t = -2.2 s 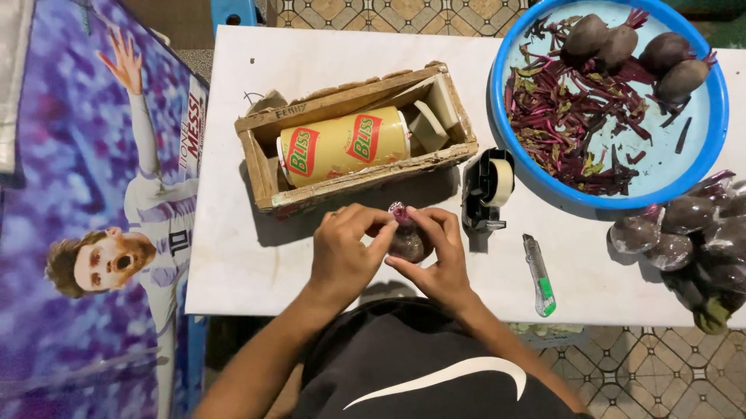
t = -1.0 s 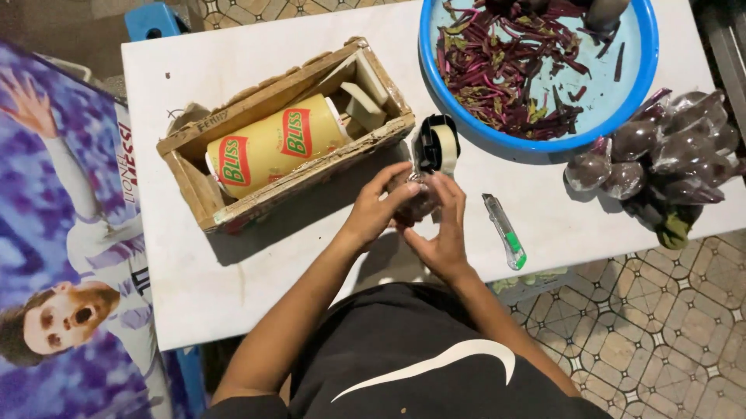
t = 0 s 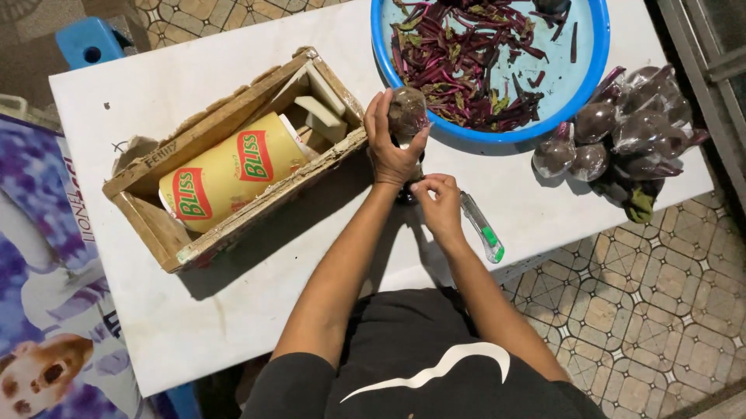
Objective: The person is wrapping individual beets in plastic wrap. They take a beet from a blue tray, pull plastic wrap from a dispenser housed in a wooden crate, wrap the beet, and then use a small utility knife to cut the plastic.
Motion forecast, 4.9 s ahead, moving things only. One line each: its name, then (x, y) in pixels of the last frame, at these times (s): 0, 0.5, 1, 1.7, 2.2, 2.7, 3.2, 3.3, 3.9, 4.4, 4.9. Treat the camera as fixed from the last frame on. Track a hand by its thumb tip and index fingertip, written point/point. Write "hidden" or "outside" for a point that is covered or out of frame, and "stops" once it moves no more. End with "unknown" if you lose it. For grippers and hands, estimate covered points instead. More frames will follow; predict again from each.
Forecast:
plastic-wrapped beet: (407, 112) (409, 112) (404, 110) (393, 139) (383, 165) (380, 167) (370, 173) (369, 174) (364, 191) (368, 198) (366, 204)
left hand: (430, 131)/(389, 92) (432, 129)/(392, 91) (421, 125)/(386, 85) (399, 162)/(374, 108) (397, 178)/(370, 130) (374, 178)/(371, 136) (374, 180)/(362, 146) (370, 181)/(361, 148) (385, 213)/(359, 158) (380, 215)/(362, 166) (375, 213)/(359, 170)
right hand: (414, 187)/(416, 189) (421, 201)/(419, 206) (421, 200)/(417, 207) (421, 213)/(417, 207) (407, 199)/(415, 139) (394, 184)/(392, 140) (384, 184)/(375, 159) (382, 189)/(374, 166) (371, 203)/(368, 180) (385, 210)/(369, 184) (389, 209)/(363, 188)

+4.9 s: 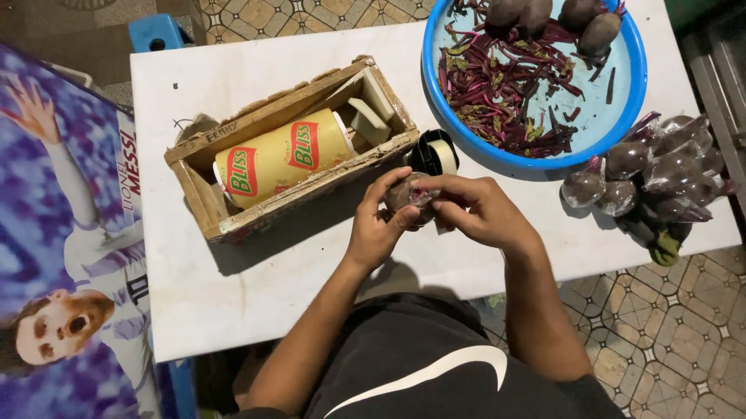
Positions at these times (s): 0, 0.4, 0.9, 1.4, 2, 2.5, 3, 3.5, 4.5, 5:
plastic-wrapped beet: (409, 198) (404, 195) (400, 197) (416, 228) (431, 251) (428, 259) (425, 254) (427, 255) (415, 276) (416, 278)
left hand: (417, 207)/(404, 168) (425, 220)/(396, 169) (427, 241)/(394, 178) (404, 247)/(381, 196) (390, 241)/(390, 237) (394, 248)/(398, 240) (379, 237)/(382, 221) (382, 231)/(381, 239) (368, 240)/(374, 237) (382, 265)/(397, 269)
right hand: (432, 203)/(411, 180) (427, 199)/(412, 183) (434, 195)/(433, 170) (421, 275)/(410, 196) (425, 287)/(428, 213) (414, 298)/(423, 228) (413, 290)/(423, 224) (414, 288)/(427, 224) (406, 316)/(413, 242) (410, 318)/(407, 243)

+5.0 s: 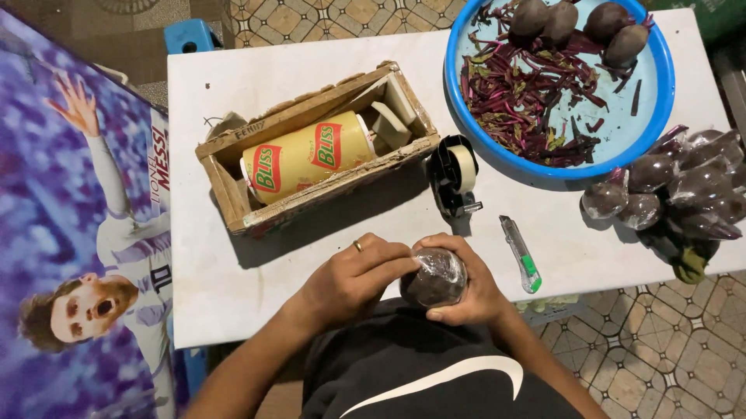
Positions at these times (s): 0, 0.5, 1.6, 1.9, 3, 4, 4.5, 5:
plastic-wrapped beet: (434, 277) (432, 284) (421, 273) (407, 254) (412, 251) (418, 231) (434, 227) (457, 163)
left hand: (402, 261)/(416, 266) (399, 254)/(403, 256) (403, 244)/(411, 242) (388, 235)/(398, 228) (394, 242)/(402, 240) (421, 231)/(408, 207) (447, 234)/(423, 199) (475, 182)/(444, 135)
right hand: (425, 318)/(425, 244) (440, 325)/(414, 253) (450, 252)/(400, 265) (455, 255)/(434, 231) (393, 291)/(423, 219) (400, 241)/(446, 214) (409, 235)/(462, 212) (476, 213)/(486, 190)

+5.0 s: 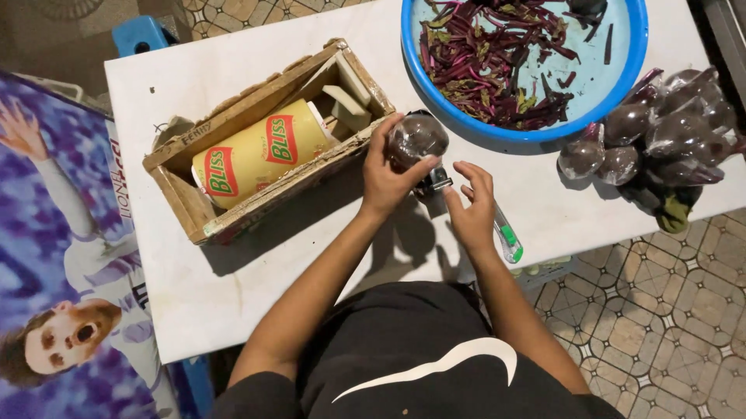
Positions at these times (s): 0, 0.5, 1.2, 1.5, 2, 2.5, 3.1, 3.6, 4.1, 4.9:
plastic-wrapped beet: (416, 142) (439, 115) (433, 110) (429, 107) (445, 128) (412, 159) (405, 171) (403, 176) (411, 187) (406, 199)
left hand: (437, 160)/(400, 114) (458, 128)/(422, 87) (453, 121)/(413, 90) (448, 115)/(409, 87) (455, 150)/(424, 101) (431, 183)/(401, 127) (423, 194)/(400, 138) (423, 200)/(399, 141) (412, 200)/(406, 155) (406, 208)/(404, 167)
right hand: (447, 190)/(455, 165) (439, 182)/(439, 182) (446, 191)/(441, 191) (442, 198)/(435, 202) (442, 198)/(437, 202) (464, 196)/(458, 168) (425, 193)/(425, 156) (422, 192)/(428, 158) (426, 208)/(439, 166) (433, 189)/(432, 183)

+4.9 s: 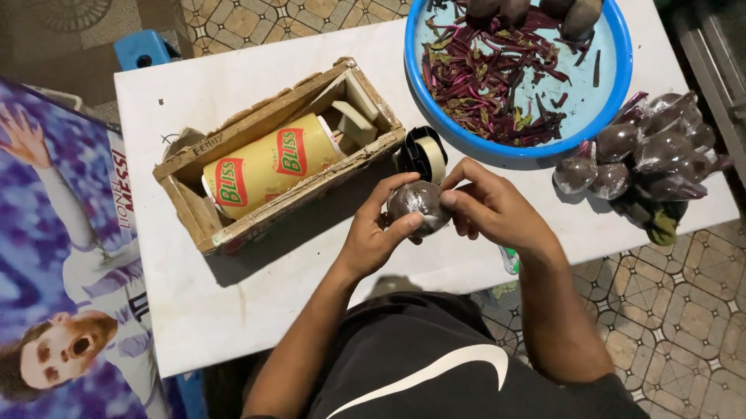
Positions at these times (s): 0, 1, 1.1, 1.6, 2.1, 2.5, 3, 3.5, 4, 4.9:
plastic-wrapped beet: (418, 207) (479, 222) (494, 226) (575, 235) (624, 218) (620, 216) (611, 222) stops
unwrapped beet with short stems: (484, 5) (484, 5) (484, 5) (484, 5) (484, 5) (484, 5) (484, 5) outside (485, 1) (390, 223)
left hand: (419, 215)/(416, 177) (468, 232)/(456, 195) (481, 238)/(471, 202) (540, 245)/(544, 221) (590, 231)/(589, 212) (583, 228)/(583, 217) (535, 100)/(539, 92) (472, 21)/(459, 19) outside/(459, 9) (376, 224)/(375, 214)
right hand: (444, 198)/(442, 193) (475, 237)/(486, 203) (490, 239)/(497, 214) (584, 240)/(580, 245) (628, 219)/(626, 234) (630, 233)/(632, 237) (531, 80)/(530, 78) (477, 16)/outside (482, 31)/outside (413, 242)/(402, 201)

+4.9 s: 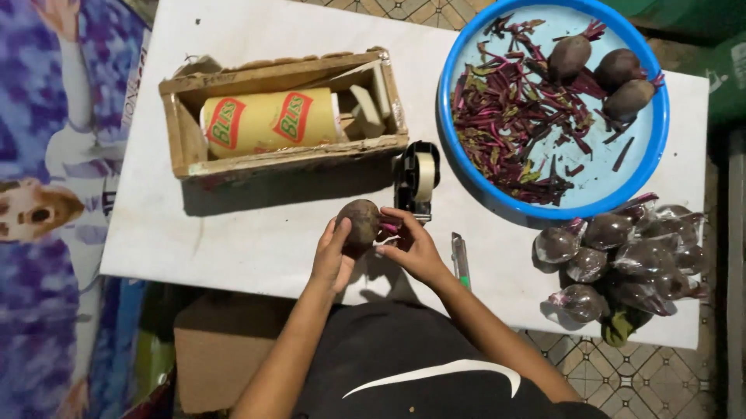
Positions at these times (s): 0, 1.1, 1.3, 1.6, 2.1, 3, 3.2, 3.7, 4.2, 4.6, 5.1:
unwrapped beet with short stems: (360, 222) (295, 243) stops
left hand: (349, 218)/(354, 209) (288, 154)/(283, 146) (286, 148)/(283, 146) (279, 146)/(274, 145) (273, 150)/(270, 145) (313, 159)/(308, 136) (310, 156)/(316, 134) (276, 138)/(282, 115) (290, 127)/(283, 128) (288, 129)/(282, 130) (254, 124)/(250, 123)
right hand: (376, 249)/(383, 206) (331, 225)/(337, 207) (332, 189)/(334, 173) (347, 165)/(349, 148) (334, 173)/(342, 155) (331, 119)/(347, 119) (337, 108)/(351, 113) (336, 105)/(350, 115) (307, 136)/(326, 119) (330, 132)/(328, 124) (334, 140)/(330, 141)

